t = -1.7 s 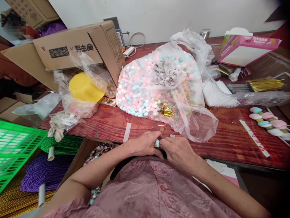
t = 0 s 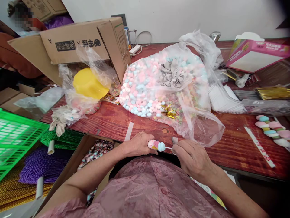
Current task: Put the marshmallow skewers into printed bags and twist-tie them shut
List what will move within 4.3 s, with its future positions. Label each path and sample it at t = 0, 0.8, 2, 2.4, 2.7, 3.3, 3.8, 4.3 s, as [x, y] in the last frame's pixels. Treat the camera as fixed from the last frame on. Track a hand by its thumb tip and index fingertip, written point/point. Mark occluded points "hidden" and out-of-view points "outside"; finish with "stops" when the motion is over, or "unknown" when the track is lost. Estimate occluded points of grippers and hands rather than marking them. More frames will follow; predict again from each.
pastel marshmallow skewer: [159, 146] [164, 142] [164, 142] [164, 148] [161, 146] [159, 136] [163, 127] [162, 132]
clear printed candy bag: [152, 144] [155, 142] [156, 142] [160, 148] [159, 147] [158, 137] [161, 132] [163, 138]
left hand: [158, 155]/[153, 148] [151, 143]/[149, 142] [164, 159]/[156, 150] [167, 165]/[160, 154] [169, 163]/[163, 153] [166, 131]/[166, 133] [162, 121]/[168, 120] [163, 123]/[166, 127]
right hand: [178, 150]/[174, 153] [190, 145]/[181, 145] [187, 144]/[177, 145] [180, 149]/[175, 152] [170, 148]/[167, 151] [170, 130]/[163, 121] [166, 123]/[164, 121] [165, 121]/[161, 118]

